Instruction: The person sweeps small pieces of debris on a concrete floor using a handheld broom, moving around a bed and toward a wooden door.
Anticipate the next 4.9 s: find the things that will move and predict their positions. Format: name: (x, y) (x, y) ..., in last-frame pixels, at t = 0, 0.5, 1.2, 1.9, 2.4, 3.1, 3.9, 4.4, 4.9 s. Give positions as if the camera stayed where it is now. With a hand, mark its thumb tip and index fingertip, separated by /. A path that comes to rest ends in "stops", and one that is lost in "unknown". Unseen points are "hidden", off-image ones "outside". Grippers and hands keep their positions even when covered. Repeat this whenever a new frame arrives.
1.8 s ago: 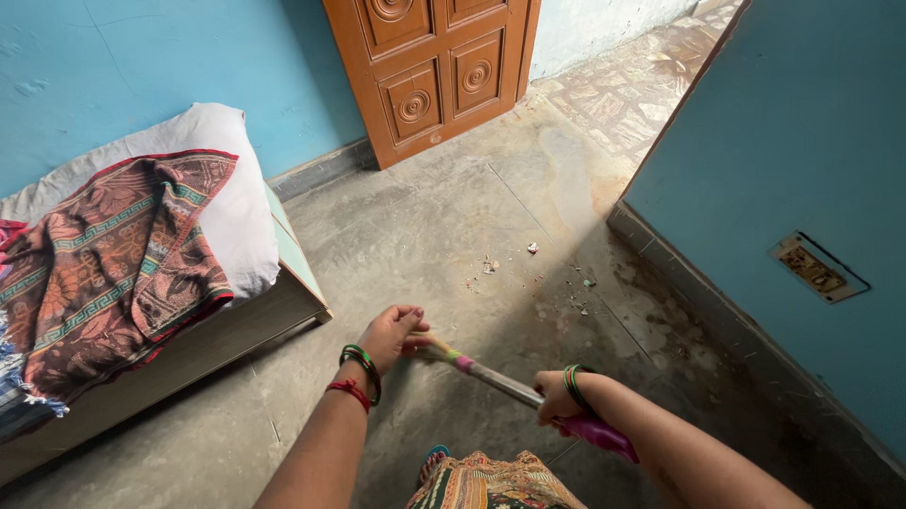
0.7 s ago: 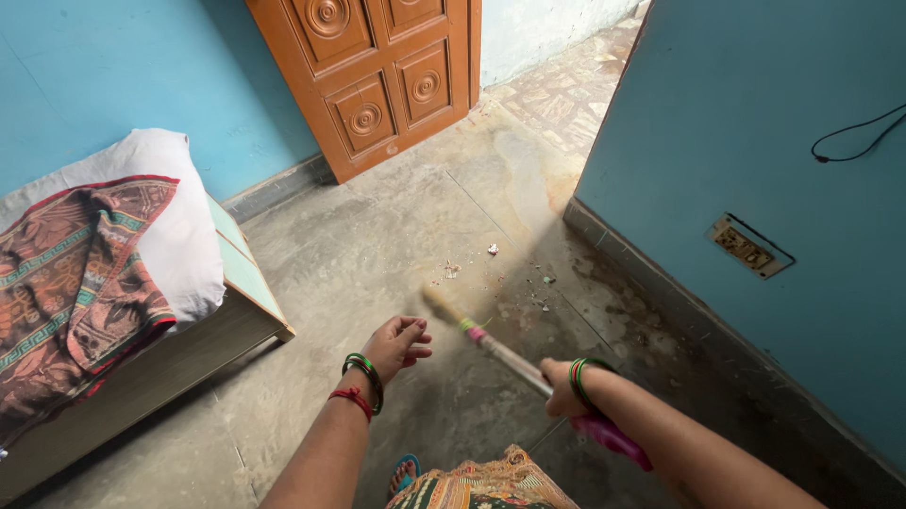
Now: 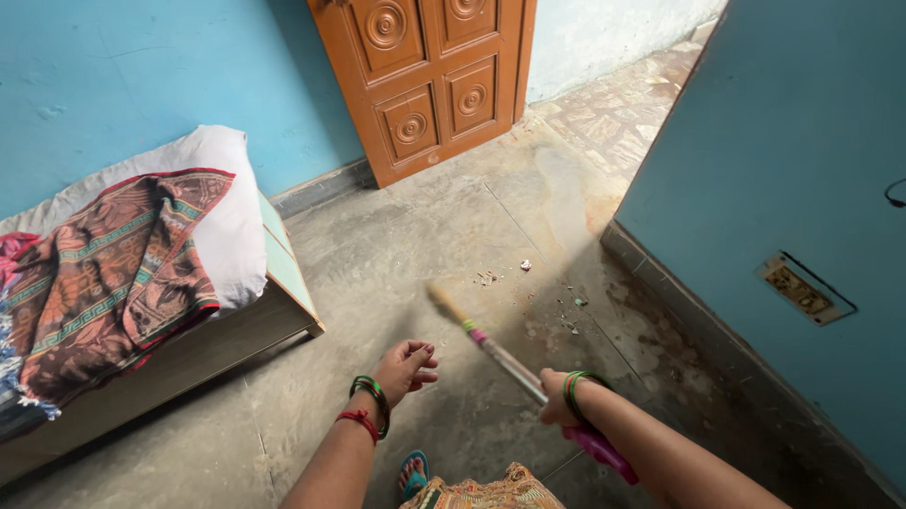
grass broom with pink grip: (515, 368) (501, 338) (427, 330) (407, 300) (400, 262) (405, 224) (383, 221) (351, 212) (360, 199)
left hand: (427, 346)/(429, 349) (384, 336)/(389, 342) (318, 306)/(327, 313) (297, 294)/(305, 301) (302, 268)/(309, 277) (319, 242)/(323, 252) (317, 218)/(322, 227) (274, 207)/(279, 218) (280, 192)/(286, 204)
right hand: (547, 417)/(549, 395) (524, 384)/(532, 360) (458, 364)/(464, 350) (451, 312)/(458, 308) (449, 255)/(447, 252) (450, 219)/(446, 218) (422, 217)/(417, 215) (382, 215)/(385, 209) (386, 207)/(395, 205)

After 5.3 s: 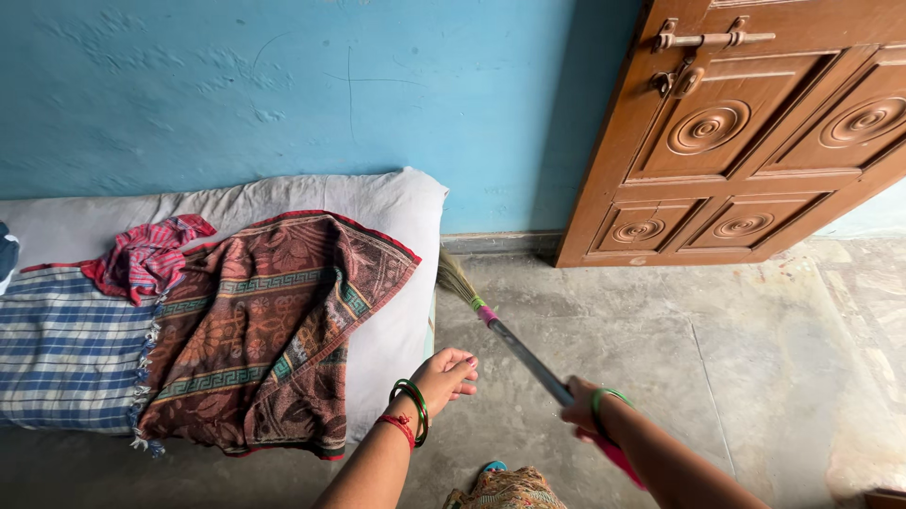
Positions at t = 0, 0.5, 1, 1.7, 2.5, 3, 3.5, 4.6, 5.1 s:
grass broom with pink grip: (529, 362) (516, 346) (526, 343) (549, 313) (557, 348) (561, 393) (551, 456) (489, 469) (498, 426)
left hand: (472, 360)/(472, 363) (449, 362)/(449, 365) (453, 362)/(455, 364) (450, 362)/(452, 366) (469, 361)/(470, 364) (488, 386)/(488, 388) (492, 454)/(493, 451) (435, 412)/(441, 412) (443, 391)/(449, 393)
right hand: (566, 414)/(562, 396) (515, 378)/(518, 387) (524, 375)/(527, 381) (537, 335)/(539, 340) (535, 372)/(537, 377) (563, 432)/(566, 439) outside outside/(510, 504) (474, 486)/(500, 467)

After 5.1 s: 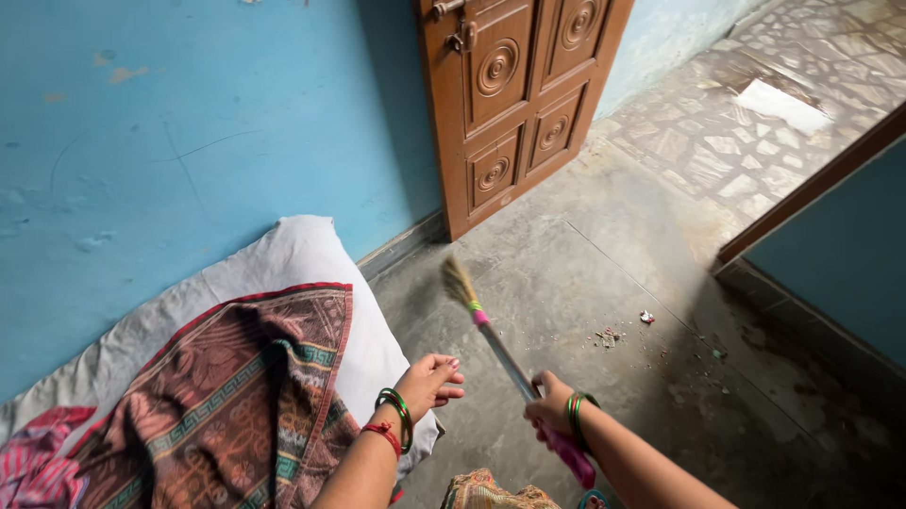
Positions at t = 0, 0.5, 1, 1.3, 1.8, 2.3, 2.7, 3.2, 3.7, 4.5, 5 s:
grass broom with pink grip: (508, 359) (553, 351) (550, 401) (610, 393) (619, 457) (661, 480) (693, 506) outside outside outside outside
left hand: (452, 362)/(456, 365) (450, 360)/(456, 366) (486, 351)/(490, 355) (500, 363)/(501, 370) (531, 365)/(533, 370) (559, 396)/(558, 400) (566, 416)/(563, 418) (611, 424)/(607, 424) (637, 433)/(631, 434) (652, 452)/(641, 449) (690, 464)/(681, 462)
right hand: (525, 414)/(531, 389) (554, 396)/(568, 381) (589, 457)/(586, 431) (632, 455)/(637, 439) outside/(664, 500) outside outside outside outside outside outside

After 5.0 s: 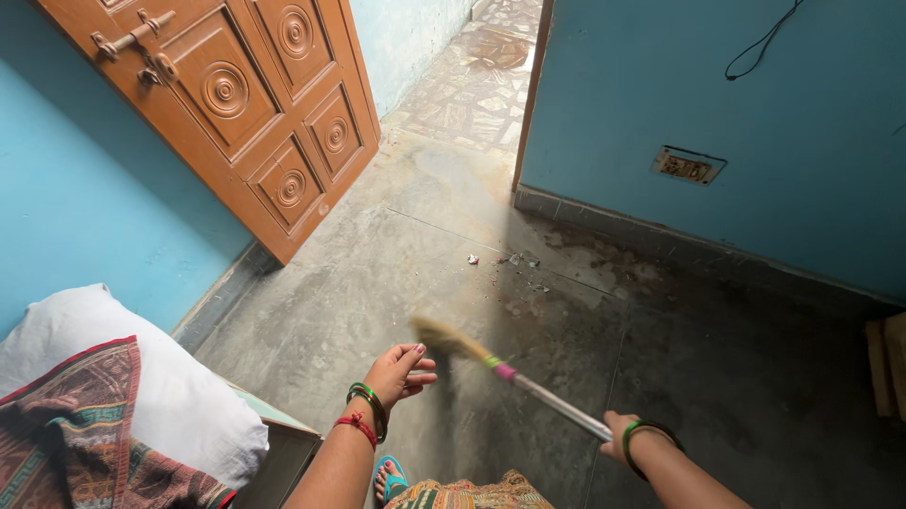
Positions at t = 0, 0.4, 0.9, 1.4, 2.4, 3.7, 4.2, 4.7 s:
grass broom with pink grip: (552, 400) (567, 377) (609, 400) (616, 431) (552, 389) (595, 381) (551, 351) (636, 405)
left hand: (419, 346)/(424, 351) (430, 344)/(434, 349) (456, 344)/(458, 349) (481, 335)/(483, 341) (453, 289)/(456, 297) (439, 256)/(444, 266) (457, 258)/(462, 268) (475, 259)/(479, 269)
right hand: (604, 449)/(611, 434) (615, 439)/(625, 422) (658, 467)/(667, 453) (682, 499)/(687, 476) (554, 454)/(566, 456) (566, 419)/(569, 429) (542, 410)/(558, 406) (599, 442)/(621, 448)

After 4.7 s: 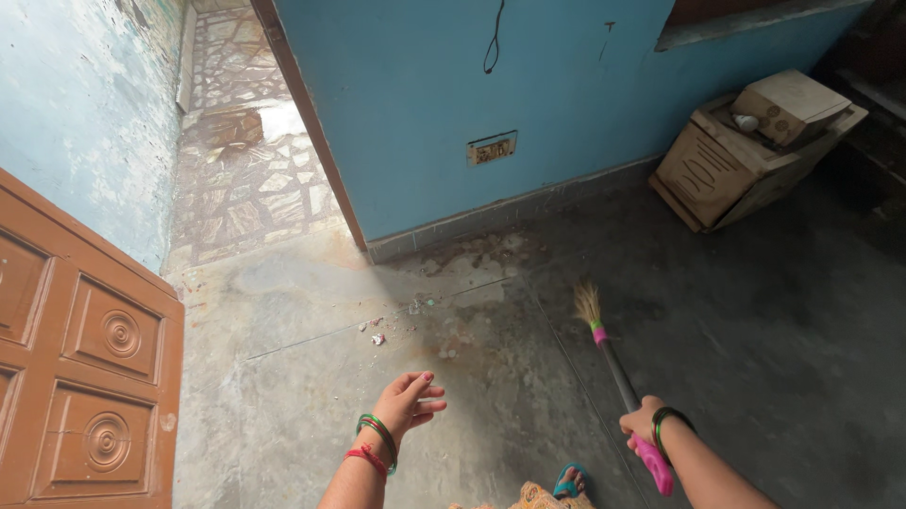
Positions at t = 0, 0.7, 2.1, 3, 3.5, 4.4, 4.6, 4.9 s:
grass broom with pink grip: (619, 375) (619, 338) (669, 313) (630, 253) (616, 246) (632, 269) (626, 268) (641, 257)
left hand: (427, 376)/(431, 377) (475, 330)/(477, 336) (538, 273)/(537, 282) (503, 211)/(503, 222) (492, 206)/(493, 218) (509, 202)/(508, 214) (511, 201)/(511, 213) (515, 198)/(515, 208)
right hand: (624, 429)/(635, 415) (650, 395)/(654, 387) (697, 364)/(696, 350) (651, 291)/(654, 293) (651, 282)/(651, 274) (689, 300)/(684, 294) (692, 288)/(685, 282) (695, 289)/(694, 282)

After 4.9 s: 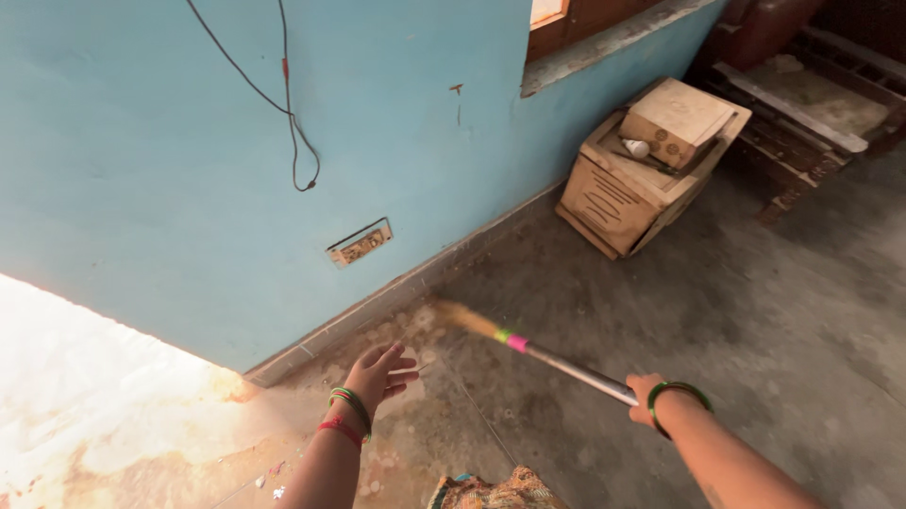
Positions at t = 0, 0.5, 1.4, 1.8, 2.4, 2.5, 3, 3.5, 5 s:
grass broom with pink grip: (569, 368) (513, 386) (462, 397) (447, 370) (500, 357) (527, 352) (503, 452) (545, 430) (509, 483)
left hand: (398, 346)/(404, 348) (374, 357)/(379, 359) (335, 367)/(343, 369) (316, 363)/(325, 367) (332, 369)/(339, 370) (341, 377)/(349, 378) (390, 409)/(396, 407) (407, 428)/(410, 423) outside
right hand: (637, 412)/(634, 394) (579, 410)/(572, 394) (530, 412)/(523, 400) (508, 401)/(500, 381) (563, 383)/(560, 367) (584, 384)/(582, 367) (569, 478)/(565, 459) (619, 460)/(610, 435) (589, 495)/(595, 473)

